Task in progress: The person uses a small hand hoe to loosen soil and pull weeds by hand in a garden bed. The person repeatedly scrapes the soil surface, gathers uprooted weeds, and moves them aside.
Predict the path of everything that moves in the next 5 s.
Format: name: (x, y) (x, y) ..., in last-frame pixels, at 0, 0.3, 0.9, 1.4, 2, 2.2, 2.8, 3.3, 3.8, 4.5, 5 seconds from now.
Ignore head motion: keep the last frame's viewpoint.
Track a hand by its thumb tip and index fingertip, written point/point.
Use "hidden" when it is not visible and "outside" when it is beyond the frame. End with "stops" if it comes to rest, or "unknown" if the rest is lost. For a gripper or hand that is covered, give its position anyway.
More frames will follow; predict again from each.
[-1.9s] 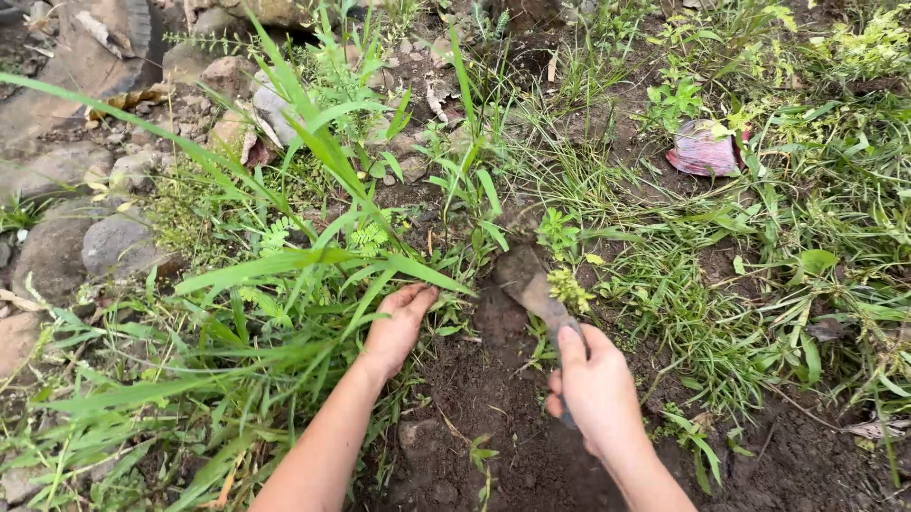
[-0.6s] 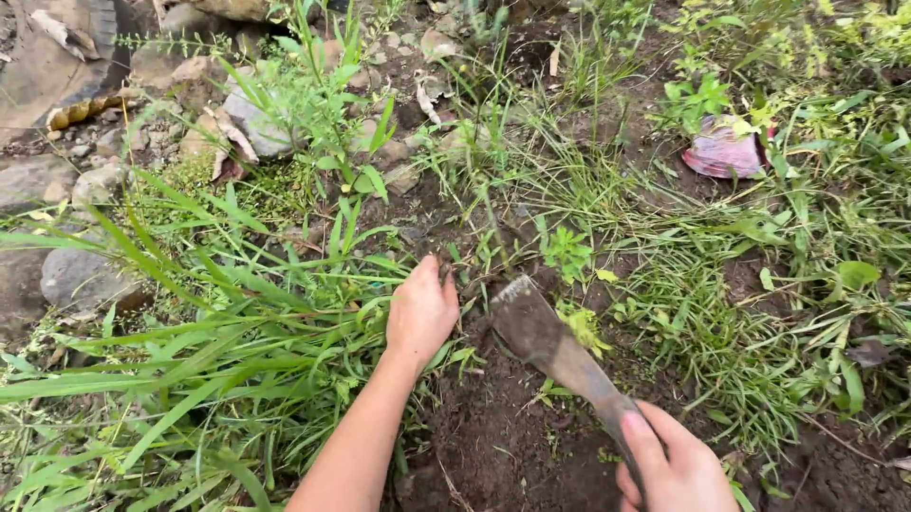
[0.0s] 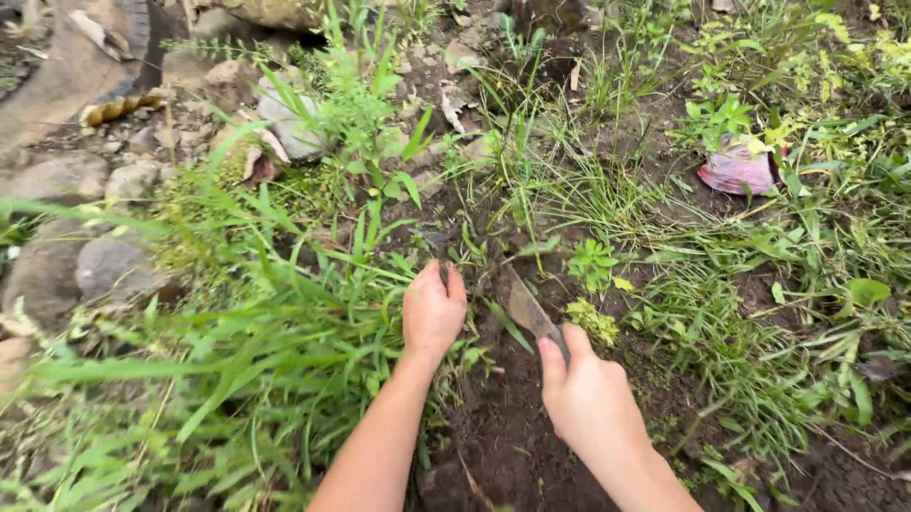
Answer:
small hand hoe with flat metal blade: (538, 320) (482, 351) (471, 448) (568, 490) (578, 404) (529, 361) (522, 362) (529, 377) (554, 379) (513, 384) (509, 404)
thin leafy weed sprigs: (463, 256) (428, 269) (482, 484) (453, 423) (461, 421) stops
left hand: (449, 265)/(443, 272) (420, 295)/(418, 300) (400, 394)/(383, 359) (460, 360)/(410, 311) (434, 343)/(422, 338) (433, 340)/(420, 340) (432, 341)/(420, 342) (428, 336)/(416, 341) (437, 340)/(427, 347) (425, 334)/(420, 334) (417, 341)/(410, 343)
right hand: (542, 342)/(558, 332) (501, 413)/(521, 368) outside/(482, 458) outside/(677, 491) (613, 434)/(597, 431) (555, 395)/(552, 396) (575, 420)/(583, 401) (587, 435)/(601, 402) (625, 447)/(636, 416) (550, 421)/(541, 425) (536, 442)/(552, 422)

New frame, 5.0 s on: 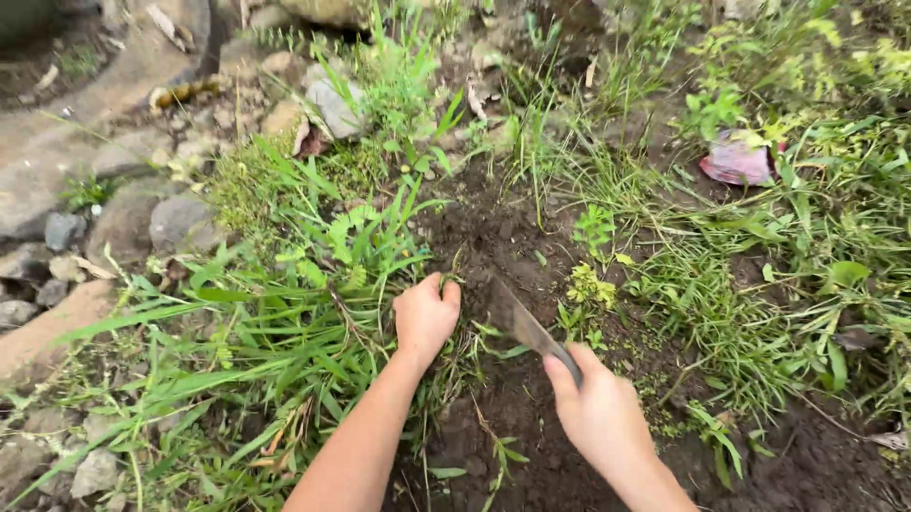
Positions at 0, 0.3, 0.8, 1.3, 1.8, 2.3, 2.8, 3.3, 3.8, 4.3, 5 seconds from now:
small hand hoe with flat metal blade: (530, 331) (582, 382) (605, 445) (544, 410) (510, 394) (535, 402) (577, 410) (527, 336) (536, 345) (523, 334) (511, 324)
large clump of long grassy weeds: (313, 334) (287, 369) (313, 372) (323, 347) (299, 364) (318, 388) (333, 342) (333, 332) (340, 334) (332, 340) (318, 335)
left hand: (450, 280)/(443, 285) (387, 368)/(377, 359) (479, 371)/(429, 306) (421, 351)/(405, 341) (366, 349)/(366, 330) (351, 434)/(368, 407) (394, 374)/(462, 303) (391, 351)/(394, 309) (398, 346)/(404, 296) (402, 352)/(397, 298) (389, 332)/(409, 282)
right hand: (552, 361)/(567, 351) (627, 431)/(641, 400) (655, 469)/(654, 462) (593, 451)/(583, 448) (566, 454)/(572, 436) (582, 435)/(585, 416) (627, 451)/(631, 442) (571, 363)/(561, 376) (553, 346)/(547, 364) (542, 348)/(541, 363) (557, 367)/(567, 337)

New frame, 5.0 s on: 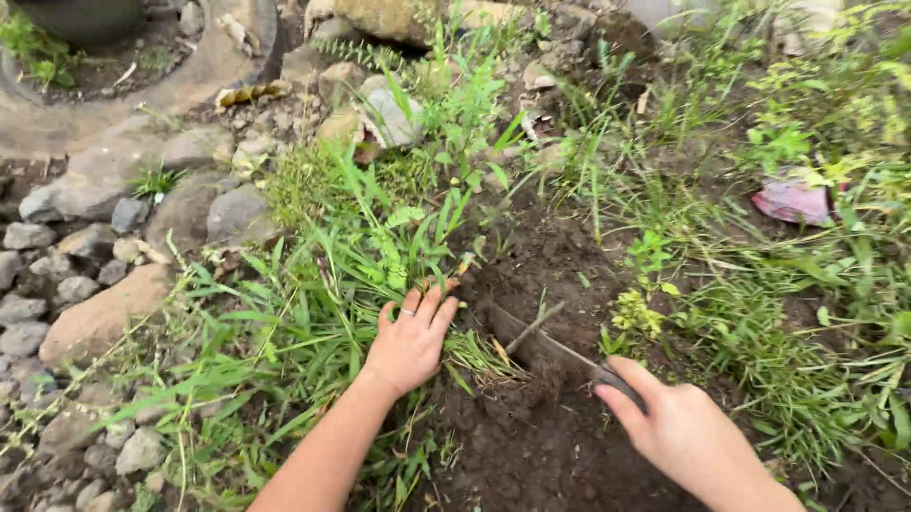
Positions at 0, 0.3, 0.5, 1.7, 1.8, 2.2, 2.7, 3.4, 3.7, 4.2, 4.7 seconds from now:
small hand hoe with flat metal blade: (562, 350) (598, 355) (601, 358) (615, 423) (646, 421) (567, 374) (562, 398) (580, 388) (570, 388) (578, 401) (515, 405)
large clump of long grassy weeds: (370, 341) (390, 304) (407, 291) (375, 349) (368, 355) (372, 351) (370, 344) (367, 349) (368, 348) (371, 341) (364, 332)
left hand: (434, 344)/(460, 296) (457, 335)/(508, 265) (467, 319)/(482, 265) (422, 369)/(436, 313) (421, 367)/(422, 330) (419, 360)/(428, 343) (424, 369)/(416, 344) (411, 368)/(420, 339) (410, 344)/(424, 336) (427, 342)/(436, 342) (411, 374)/(419, 366)
right hand: (611, 401)/(620, 370) (642, 385)/(656, 378) (634, 388)/(650, 376) (664, 457)/(662, 443) (694, 447)/(680, 437) (622, 409)/(621, 407) (595, 427)/(601, 410) (636, 403)/(627, 416) (628, 428)/(632, 407) (623, 435)/(639, 404) (536, 446)/(548, 423)

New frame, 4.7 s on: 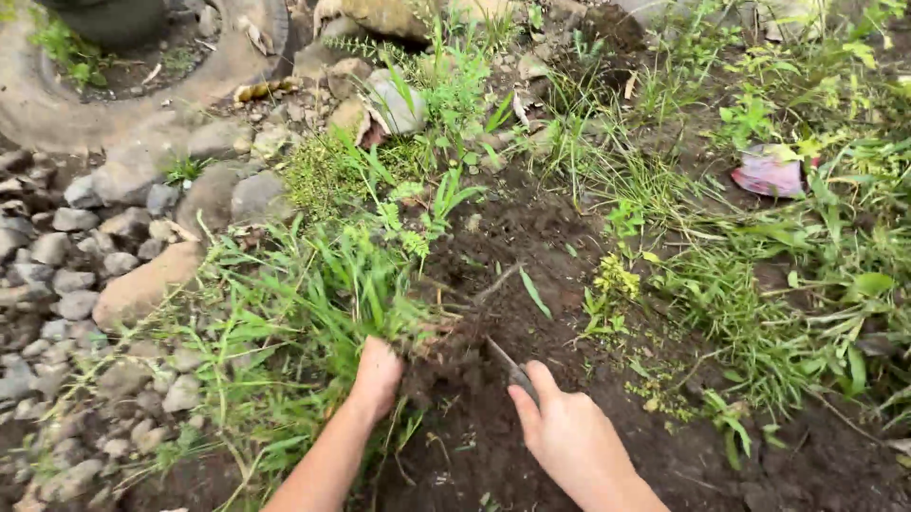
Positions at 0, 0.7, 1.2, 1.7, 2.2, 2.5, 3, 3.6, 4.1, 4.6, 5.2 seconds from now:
small hand hoe with flat metal blade: (507, 363) (593, 404) (563, 388) (337, 407) (286, 494) (315, 469) (531, 346) (592, 395) (615, 410) (650, 406) (708, 417)
large clump of long grassy weeds: (370, 313) (349, 363) (298, 343) outside outside outside outside hidden hidden hidden hidden
left hand: (414, 345)/(421, 339) (375, 422)/(374, 412) (234, 392)/(239, 381) unknown
right hand: (526, 398)/(538, 379) (628, 431)/(651, 402) (595, 420)/(617, 392) (392, 428)/(417, 385) (339, 490)/(355, 440) (368, 471)/(390, 430) (577, 370)/(593, 355) (641, 428)/(629, 440) (681, 436)/(682, 451) (693, 436)/(694, 430) (802, 462)/(793, 432)

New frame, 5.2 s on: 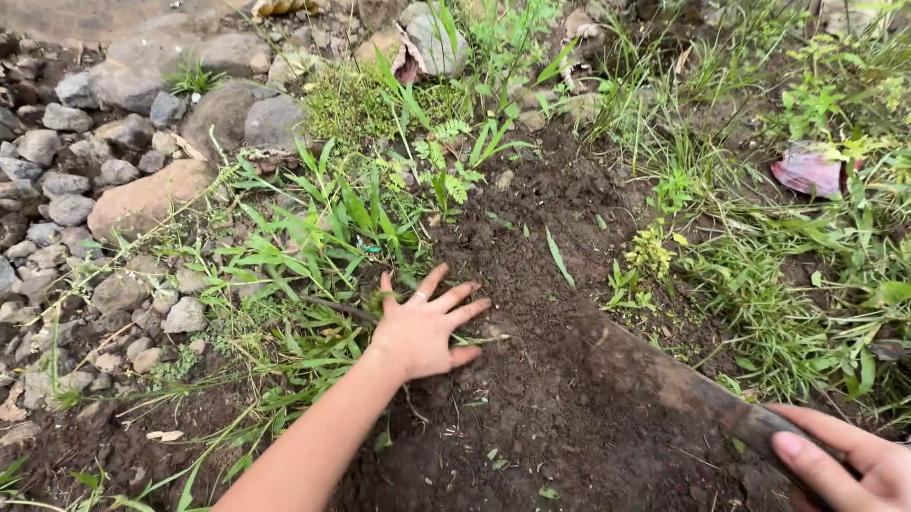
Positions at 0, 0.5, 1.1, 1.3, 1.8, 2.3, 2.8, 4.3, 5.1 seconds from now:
small hand hoe with flat metal blade: (690, 393) (556, 329) (568, 339) (615, 351) (598, 331) (573, 364) (557, 362) (619, 387) (497, 322)
left hand: (478, 354)/(492, 298) (461, 311)/(466, 293) (450, 302)/(464, 273) (450, 296)/(459, 276) (440, 274)/(448, 260) (441, 273)/(446, 258) (404, 254)/(413, 248) (442, 326)/(446, 301) (412, 282)/(401, 262)
right hand: (775, 442)/(769, 415) (658, 368)/(577, 327) (602, 400)/(602, 348) (694, 410)/(657, 346) (673, 386)/(646, 329) (659, 435)/(638, 378) (602, 419)/(602, 399) (681, 433)/(680, 413) (514, 359)/(530, 328)

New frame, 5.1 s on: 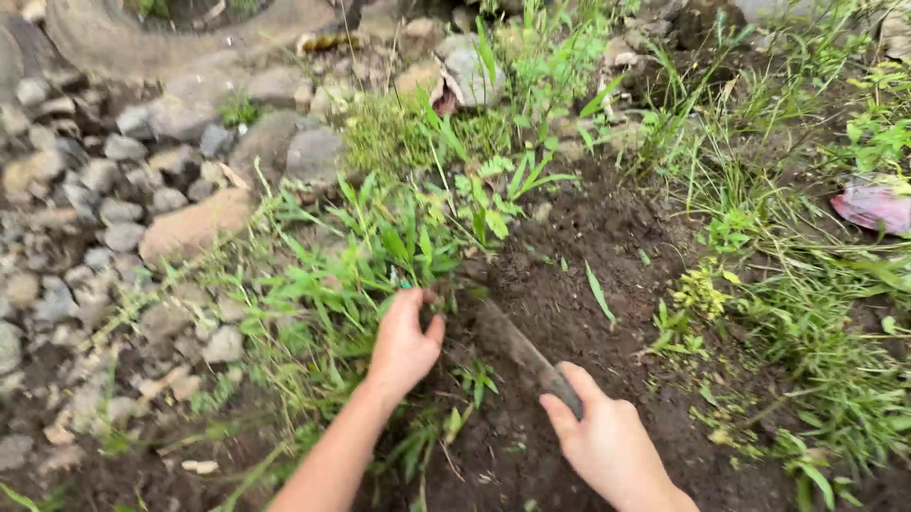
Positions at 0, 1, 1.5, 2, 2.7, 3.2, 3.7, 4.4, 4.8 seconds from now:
small hand hoe with flat metal blade: (527, 356) (563, 323) (555, 279) (597, 220) (585, 212) (578, 227) (567, 251) (563, 247) (622, 245)
small green weed tuft: (520, 182) (520, 182) (520, 182) (517, 177) (489, 173) (430, 137) (485, 244) (459, 285) (403, 332)
left hand: (441, 313)/(430, 292) (453, 237)/(450, 231) (449, 229)/(443, 231) (512, 200)/(483, 188) (501, 185)/(492, 198) (449, 134)/(453, 153) (476, 252)/(486, 220) (468, 312)/(449, 310) (384, 373)/(384, 359)
right hand: (544, 396)/(561, 363) (594, 359)/(601, 342) (590, 315)/(601, 296) (613, 244)/(636, 238) (624, 231)/(619, 233) (621, 244)/(615, 247) (602, 294)/(600, 287) (601, 277)/(597, 270) (663, 248)/(662, 230)

